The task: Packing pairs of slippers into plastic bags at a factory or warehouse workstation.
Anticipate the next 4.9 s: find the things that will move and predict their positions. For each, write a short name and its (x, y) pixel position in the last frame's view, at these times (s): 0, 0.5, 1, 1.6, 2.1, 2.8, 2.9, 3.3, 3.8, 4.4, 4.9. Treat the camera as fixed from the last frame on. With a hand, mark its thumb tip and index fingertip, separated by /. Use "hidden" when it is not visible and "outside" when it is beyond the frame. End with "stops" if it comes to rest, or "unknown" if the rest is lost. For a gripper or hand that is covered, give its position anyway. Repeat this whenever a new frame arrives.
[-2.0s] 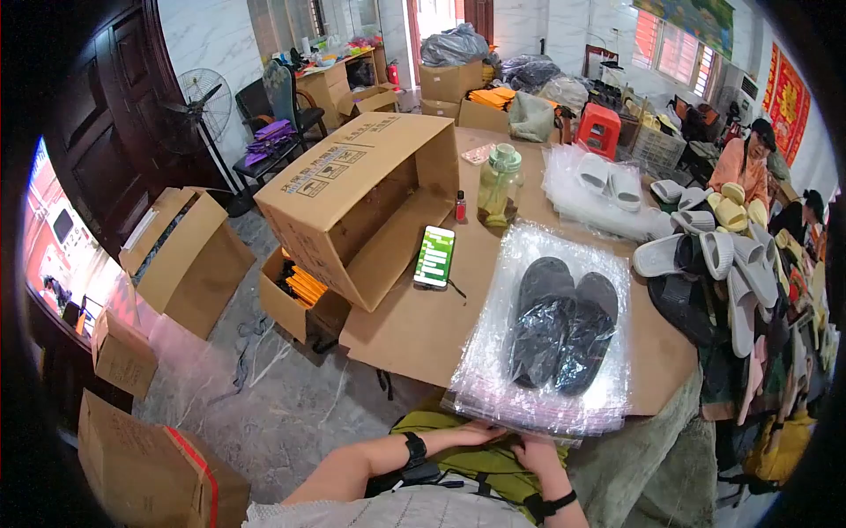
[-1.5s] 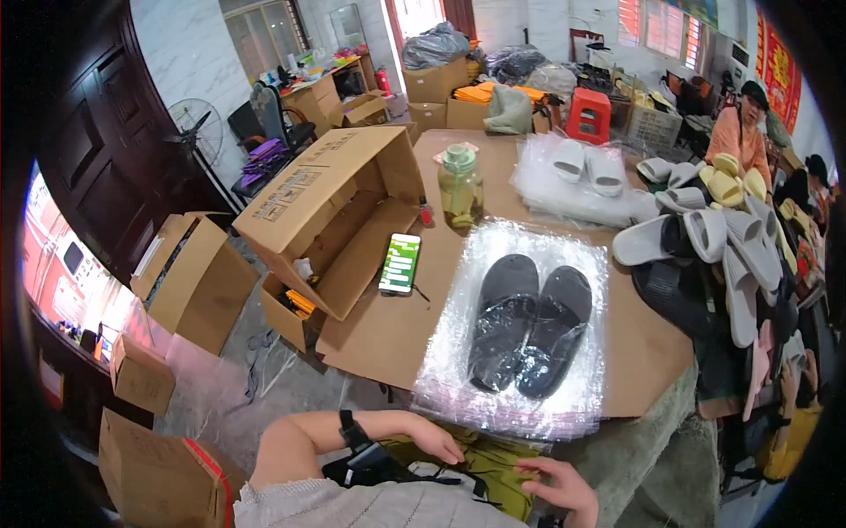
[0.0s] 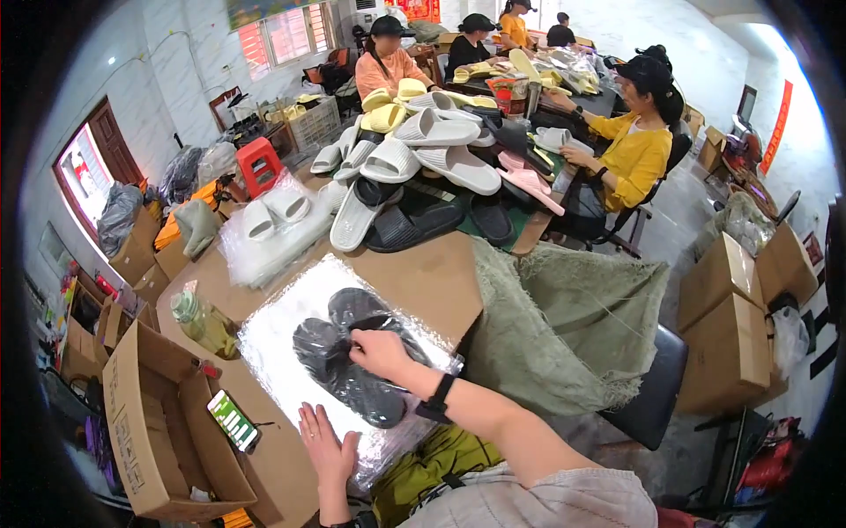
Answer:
bagged pair of black slippers: (354, 354) (575, 297) hidden hidden hidden hidden hidden hidden hidden hidden hidden
right hand: (353, 348)/(360, 343) (570, 316)/(556, 314) (541, 304)/(548, 295) (409, 256)/(416, 222) (475, 242)/(469, 226) (575, 510)/(575, 511) (582, 493)/(578, 500) (563, 495)/(561, 495) (626, 496)/(614, 501) (478, 319)/(475, 312) (414, 245)/(419, 217)

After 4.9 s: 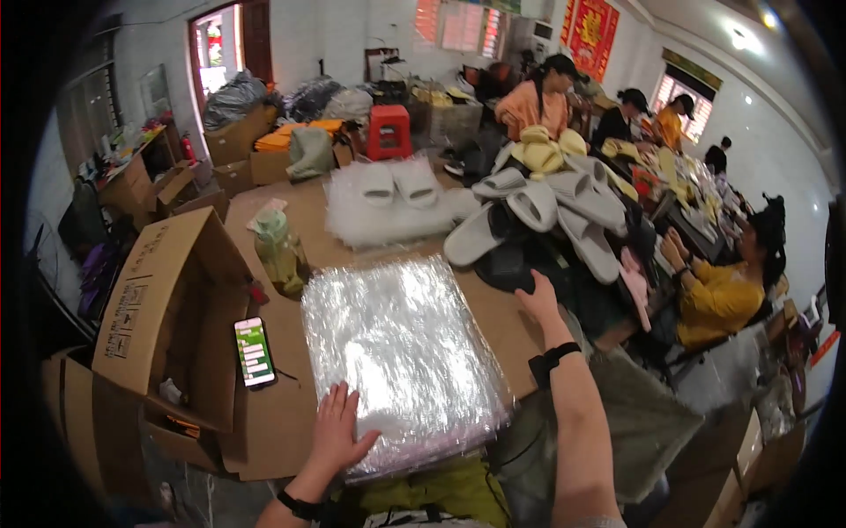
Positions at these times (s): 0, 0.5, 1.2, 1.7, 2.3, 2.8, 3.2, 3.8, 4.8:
pair of black slippers: (516, 267) (511, 247) (398, 375) (406, 363) (501, 342) (515, 413) (567, 437) (520, 446) (487, 444)
left hand: (377, 433)/(353, 394) (381, 433)/(355, 395) (385, 430)/(361, 395) (383, 424)/(359, 394) (385, 423)/(358, 387) (388, 428)/(379, 387) (419, 429)/(418, 402) (421, 413)/(412, 393) (414, 410)/(417, 402)
right hand: (516, 291)/(533, 268) (513, 261)/(519, 259) (407, 391)/(417, 369) (402, 360)/(421, 348) (509, 336)/(524, 347) (525, 403)/(533, 401) (579, 444)/(586, 437) (527, 455)/(538, 437) (497, 456)/(507, 449)

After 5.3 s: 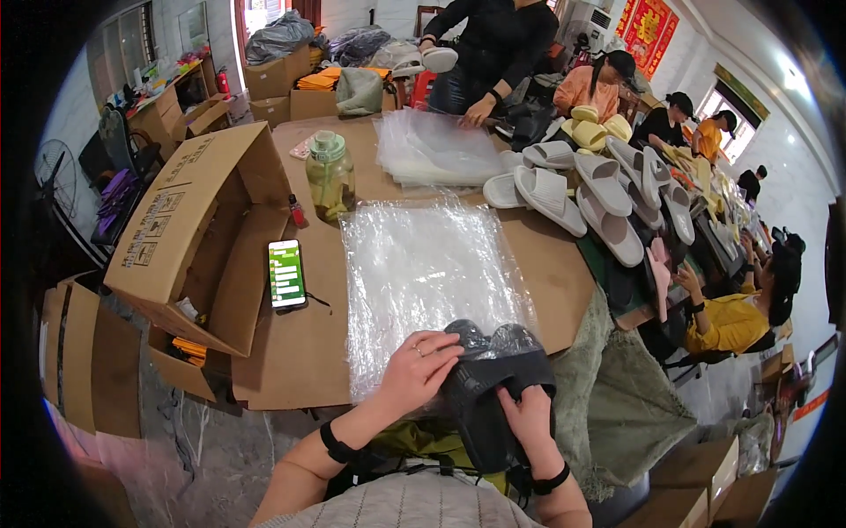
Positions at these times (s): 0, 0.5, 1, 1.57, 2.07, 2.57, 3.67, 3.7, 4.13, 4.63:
pair of black slippers: (498, 389) (465, 318) (461, 302) (454, 302) (467, 303) (583, 352) hidden hidden hidden hidden
clear plastic bag: (440, 293) (456, 307) (463, 307) (454, 305) (458, 301) (584, 346) hidden hidden hidden hidden
left hand: (453, 361)/(460, 350) (470, 397)/(482, 388) (424, 365)/(415, 321) (419, 367)/(404, 317) (421, 357)/(400, 315) (420, 357)/(403, 318) (422, 357)/(402, 318) (422, 357)/(402, 318) (416, 359)/(399, 321) (419, 365)/(400, 326)
right hand: (495, 391)/(509, 393) (468, 322)/(486, 331) (459, 389)/(467, 359) (442, 301)/(472, 303) (471, 299)/(488, 310) (591, 366)/(590, 368) (628, 388)/(628, 384) (628, 380)/(631, 376) (563, 248)/(570, 235) (539, 208)/(549, 203)

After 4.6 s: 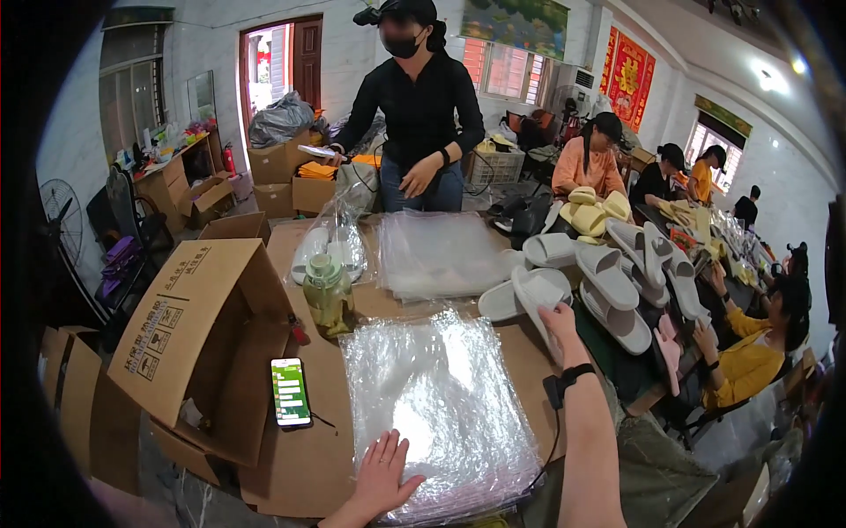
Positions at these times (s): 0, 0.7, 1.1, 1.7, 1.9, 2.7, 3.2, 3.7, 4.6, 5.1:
pair of light gray slippers: (545, 306) (439, 426) (441, 432) (442, 444) (477, 413) (577, 478) (498, 509) (494, 495) (450, 432) (447, 421)
clear plastic bag: (439, 412) (439, 412) (439, 412) (439, 412) (439, 412) (439, 412) (431, 415) (437, 421) (448, 437) (443, 424)
left hand: (423, 479)/(400, 443) (420, 472)/(399, 438) (417, 472)/(406, 442) (421, 472)/(405, 441) (422, 469)/(402, 435) (429, 485)/(433, 449) (432, 456)/(431, 441) (459, 488)/(475, 466) (413, 487)/(407, 450) (418, 472)/(397, 432)
right hand: (533, 308)/(542, 299) (440, 446)/(450, 425) (473, 424)/(478, 391) (454, 439)/(466, 428) (482, 406)/(497, 405) (588, 479)/(594, 469) (515, 515)/(526, 503) (496, 497)/(514, 497) (459, 514)/(455, 488) (445, 429)/(473, 428)

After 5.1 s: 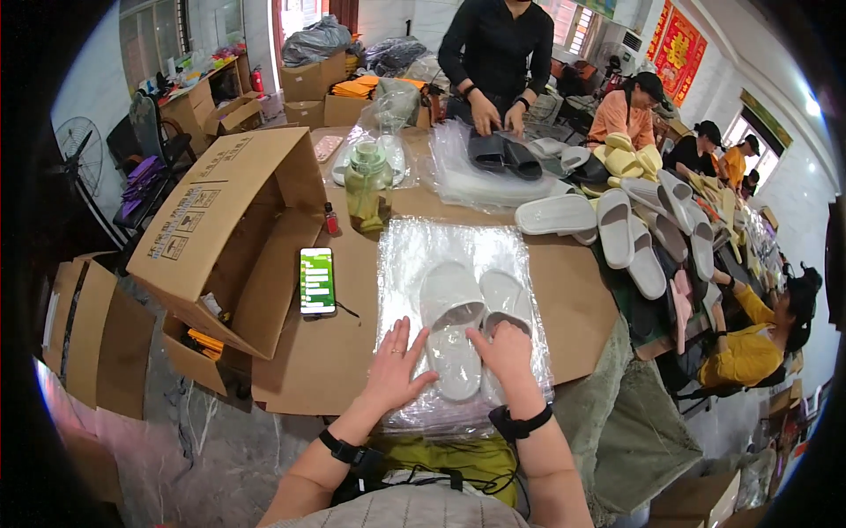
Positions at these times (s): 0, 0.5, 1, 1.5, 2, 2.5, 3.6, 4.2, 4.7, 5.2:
pair of light gray slippers: (473, 325) (486, 324) (474, 326) (552, 380) (614, 447) hidden hidden hidden hidden hidden
clear plastic bag: (469, 327) (482, 324) (476, 324) (551, 371) (609, 450) hidden hidden hidden hidden hidden
pair of light gray slippers: (615, 227) (615, 227) (615, 227) (615, 227) (615, 227) (615, 227) (613, 218) (478, 317) (451, 329) (455, 331)
left hand: (437, 374)/(423, 328) (436, 375)/(413, 329) (414, 370)/(401, 328) (417, 373)/(405, 329) (433, 373)/(418, 330) (427, 374)/(407, 328) (440, 375)/(418, 333) (436, 373)/(419, 334) (429, 373)/(425, 341) (432, 372)/(424, 341)
right hand: (471, 331)/(497, 336) (486, 325)/(502, 332) (478, 316)/(486, 323) (571, 384)/(566, 388) (613, 457)/(607, 448) (627, 360)/(625, 355) (633, 273)/(635, 265) (549, 367)/(552, 362) (490, 364)/(502, 328) (475, 326)/(488, 315)

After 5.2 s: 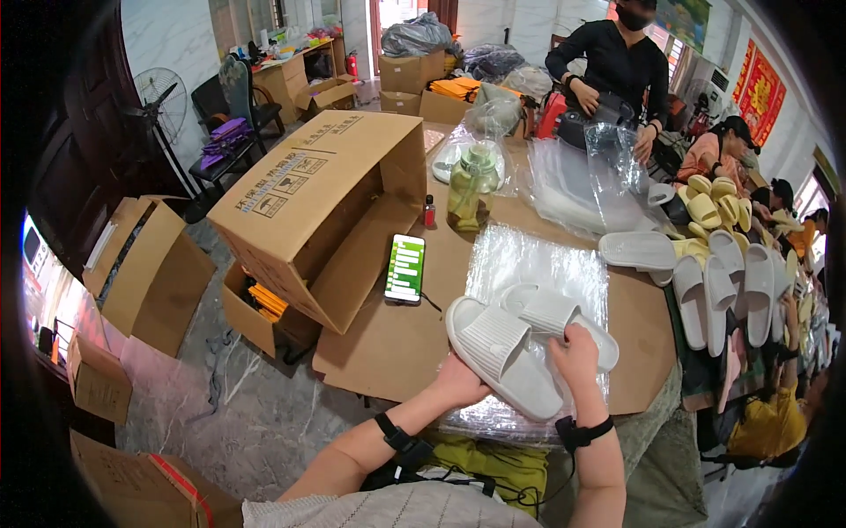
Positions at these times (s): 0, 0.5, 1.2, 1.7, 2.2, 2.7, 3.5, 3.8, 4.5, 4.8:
pair of light gray slippers: (529, 343) (520, 346) (537, 361) stops
right hand: (548, 343)/(563, 335) (521, 360)/(539, 332) (543, 366)/(555, 371) (530, 371)/(548, 377) stops

